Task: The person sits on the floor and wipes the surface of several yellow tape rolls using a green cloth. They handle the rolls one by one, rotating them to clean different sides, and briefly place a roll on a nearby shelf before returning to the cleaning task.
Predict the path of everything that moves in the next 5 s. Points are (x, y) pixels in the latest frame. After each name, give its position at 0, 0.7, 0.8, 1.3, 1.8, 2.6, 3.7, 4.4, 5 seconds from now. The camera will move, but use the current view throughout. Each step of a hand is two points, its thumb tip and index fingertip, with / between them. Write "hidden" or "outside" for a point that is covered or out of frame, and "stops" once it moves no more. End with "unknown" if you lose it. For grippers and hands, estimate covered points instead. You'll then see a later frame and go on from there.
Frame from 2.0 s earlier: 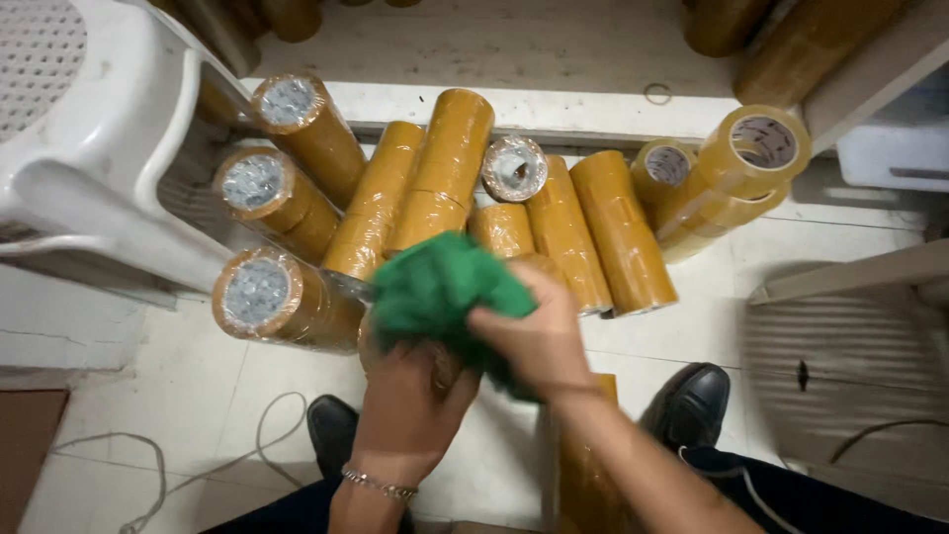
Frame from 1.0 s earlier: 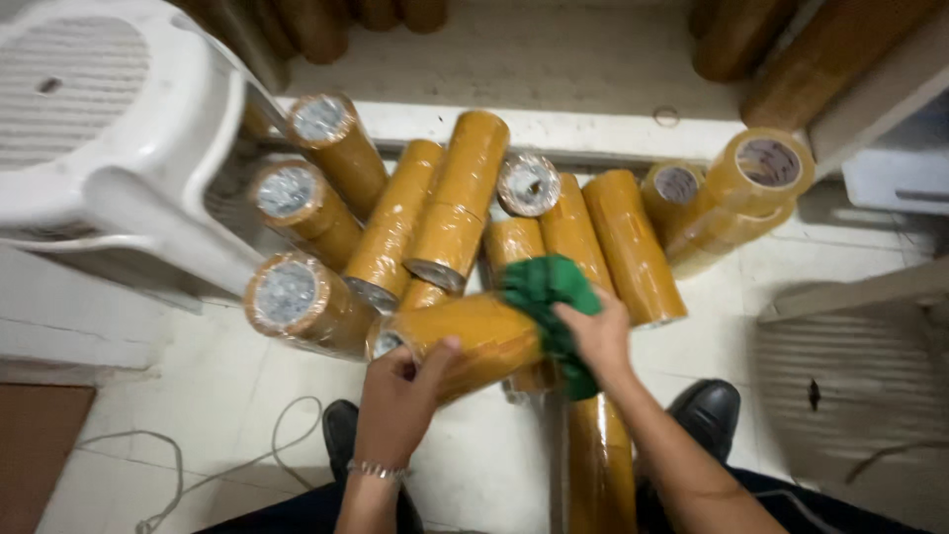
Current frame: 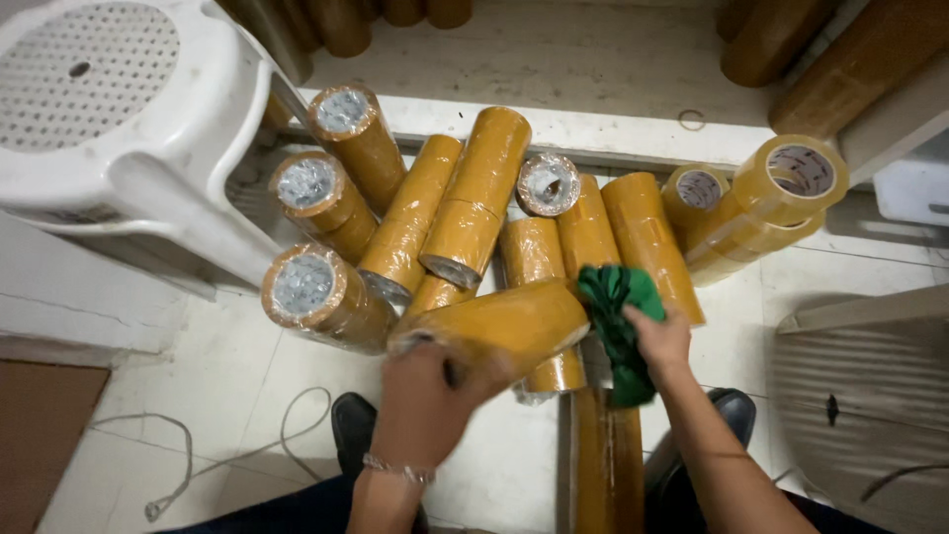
green cloth: (617, 319) (577, 311) (610, 322) (477, 303) (615, 291) (603, 295) (503, 302) (510, 290) (613, 328)
wrapped stack of yellow tape rolls: (495, 332) (486, 348) (492, 347) (490, 342) (488, 337) (477, 338) hidden (472, 345) (494, 357)
left hand: (512, 362)/(471, 387) (500, 374)/(448, 411) (473, 347)/(427, 395) (498, 374)/(479, 398) (467, 342)/(452, 392) (475, 344)/(433, 397) (511, 370)/(467, 404) (471, 359)/(452, 380) (465, 350)/(458, 376)
right hand: (626, 308)/(632, 308) (582, 310)/(589, 293) (612, 313)/(622, 308) (502, 319)/(510, 290) (624, 281)/(629, 269) (609, 288)/(616, 274) (537, 326)/(543, 277) (536, 308)/(539, 272) (613, 313)/(620, 311)

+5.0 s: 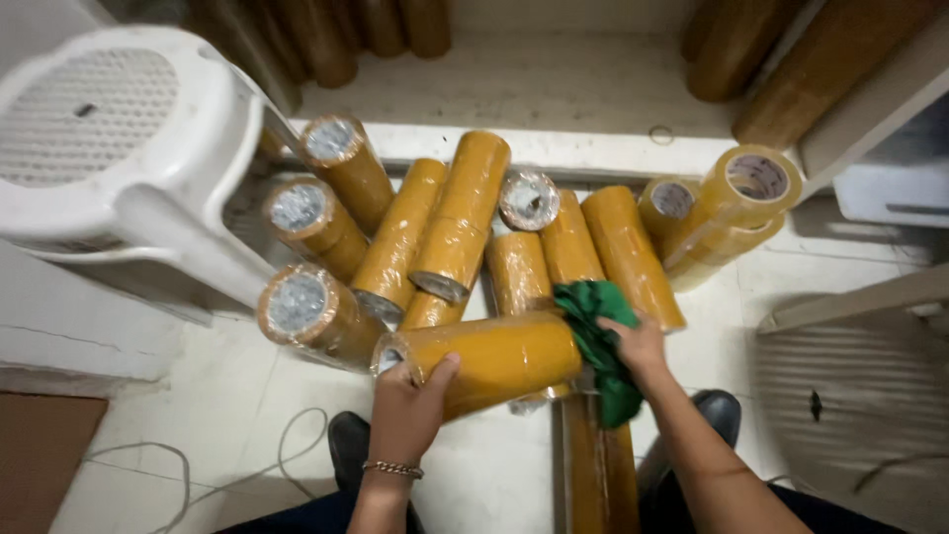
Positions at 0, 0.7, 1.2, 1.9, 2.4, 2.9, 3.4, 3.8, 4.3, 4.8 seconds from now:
green cloth: (599, 334) (567, 315) (471, 304) (587, 286) (575, 309) (442, 333) (600, 314) (440, 340) (605, 316) (502, 336)
wrapped stack of yellow tape rolls: (480, 362) (483, 341) (473, 374) (484, 334) (485, 334) (486, 343) (486, 350) (477, 345) (465, 339) (464, 364)
left hand: (453, 356)/(447, 381) (496, 377)/(455, 385) (474, 365)/(466, 375) (493, 344)/(447, 382) (501, 373)/(476, 342) (496, 376)/(463, 374) (456, 350)/(421, 387) (489, 370)/(452, 397) (438, 343)/(418, 387) (468, 399)/(477, 380)
right hand: (598, 320)/(605, 317) (567, 309)/(576, 294) (500, 323)/(509, 301) (592, 280)/(595, 269) (574, 300)/(581, 286) (463, 345)/(481, 312) (600, 302)/(610, 294) (481, 350)/(470, 310) (607, 305)/(613, 306) (506, 339)/(509, 322)

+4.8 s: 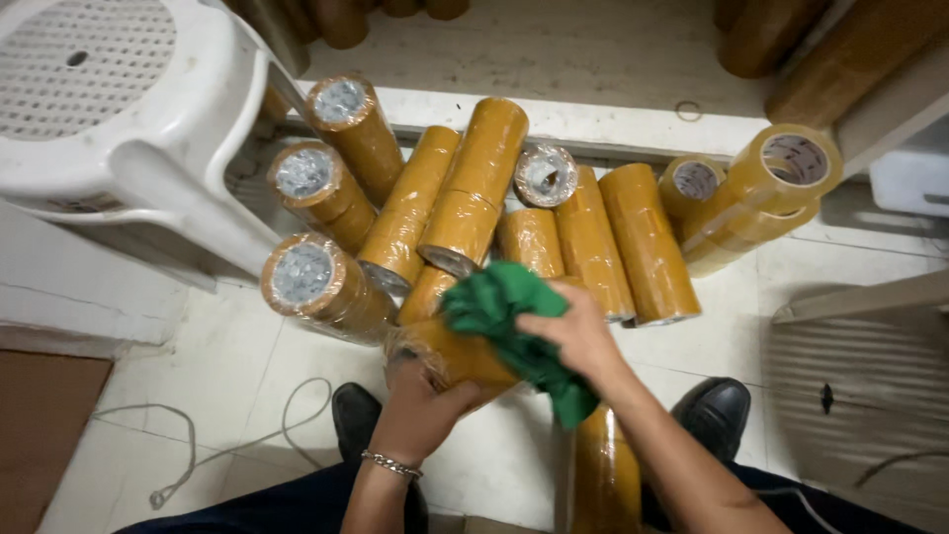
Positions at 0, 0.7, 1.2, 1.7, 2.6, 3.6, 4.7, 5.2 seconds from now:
green cloth: (513, 319) (450, 323) (621, 310) (498, 319) (501, 300) (532, 299) (604, 313) (458, 332)
wrapped stack of yellow tape rolls: (474, 347) (477, 335) (478, 327) (478, 358) (483, 339) (490, 341) (487, 350) (508, 318)
left hand: (477, 383)/(487, 364) (507, 362)/(470, 388) (461, 340)/(460, 371) (485, 386)/(449, 404) (513, 371)/(484, 375) (521, 376)/(507, 349) (463, 347)/(460, 336) (507, 369)/(489, 357)
right hand: (518, 322)/(521, 304) (473, 344)/(485, 294) (627, 297)/(632, 292) (512, 326)/(515, 308) (526, 310)/(535, 301) (540, 305)/(540, 276) (602, 298)/(607, 291) (492, 341)/(482, 298)

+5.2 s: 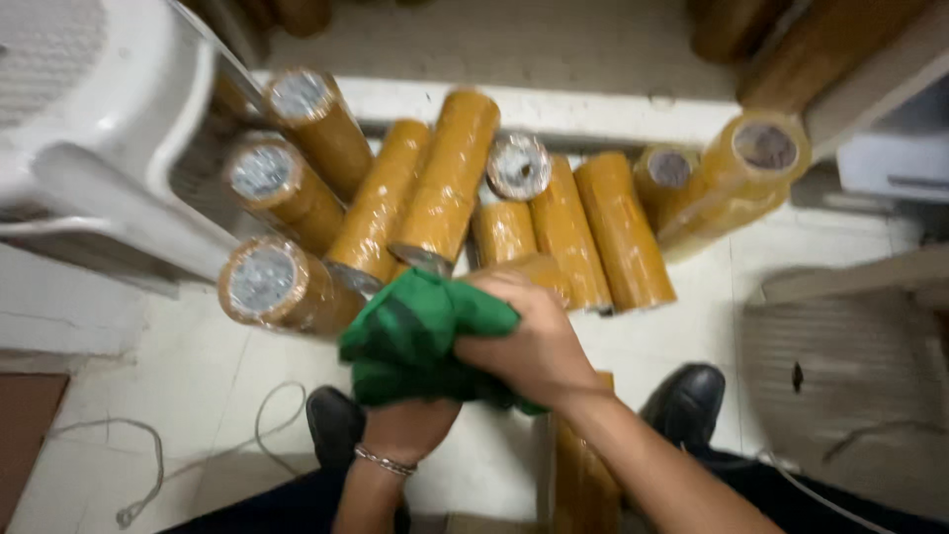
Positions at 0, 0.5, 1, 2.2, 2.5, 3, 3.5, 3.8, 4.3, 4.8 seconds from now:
green cloth: (423, 338) (594, 287) (422, 345) (557, 280) (557, 254) (531, 286) (457, 295) (510, 289) (501, 273) (570, 288)
wrapped stack of yellow tape rolls: (477, 319) (455, 322) (478, 329) (461, 330) (459, 336) (457, 352) (455, 349) (447, 346) (450, 342) (466, 340)
left hand: (477, 372)/(459, 360) (435, 346)/(420, 380) (468, 379)/(463, 394) (478, 384)/(441, 398) (479, 369)/(460, 392) (457, 352)/(458, 341) (494, 374)/(447, 403) (476, 398)/(441, 417) (485, 367)/(475, 382) (491, 373)/(477, 360)
right hand: (459, 345)/(447, 301) (599, 276)/(607, 267) (447, 355)/(445, 305) (559, 278)/(570, 261) (555, 265)/(564, 242) (537, 290)/(554, 260) (487, 322)/(496, 267) (516, 295)/(524, 268) (510, 291)/(521, 263) (574, 284)/(585, 274)

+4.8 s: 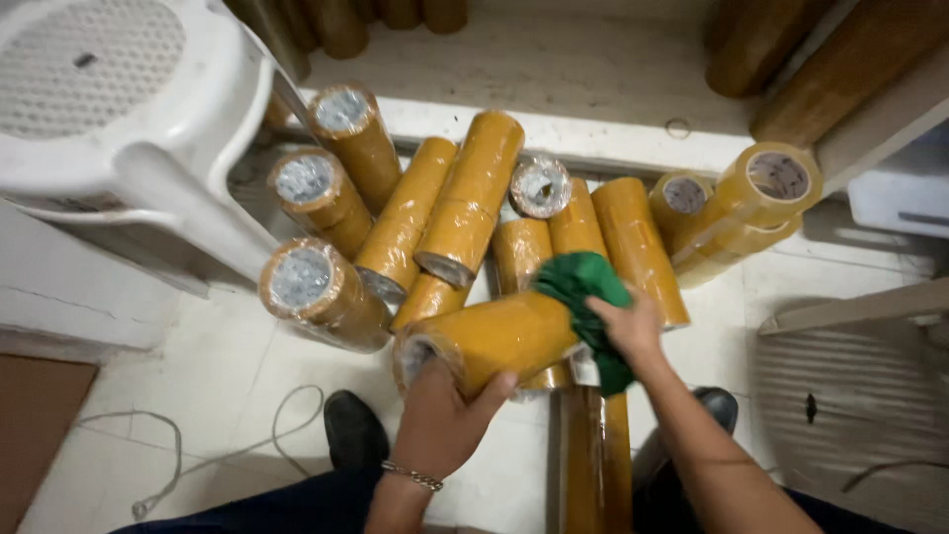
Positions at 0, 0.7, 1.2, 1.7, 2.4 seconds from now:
green cloth: (584, 304) (520, 300) (574, 264) (580, 297) (503, 317)
wrapped stack of yellow tape rolls: (489, 341) (474, 344) (480, 327) (485, 335) (477, 356)
left hand: (514, 372)/(499, 362) (490, 366)/(496, 353) (503, 348)/(486, 388) (464, 339)/(455, 319) (497, 384)/(500, 367)
right hand: (589, 300)/(600, 291) (532, 308)/(540, 282) (577, 270)/(588, 256) (583, 297)/(593, 282) (518, 326)/(524, 298)

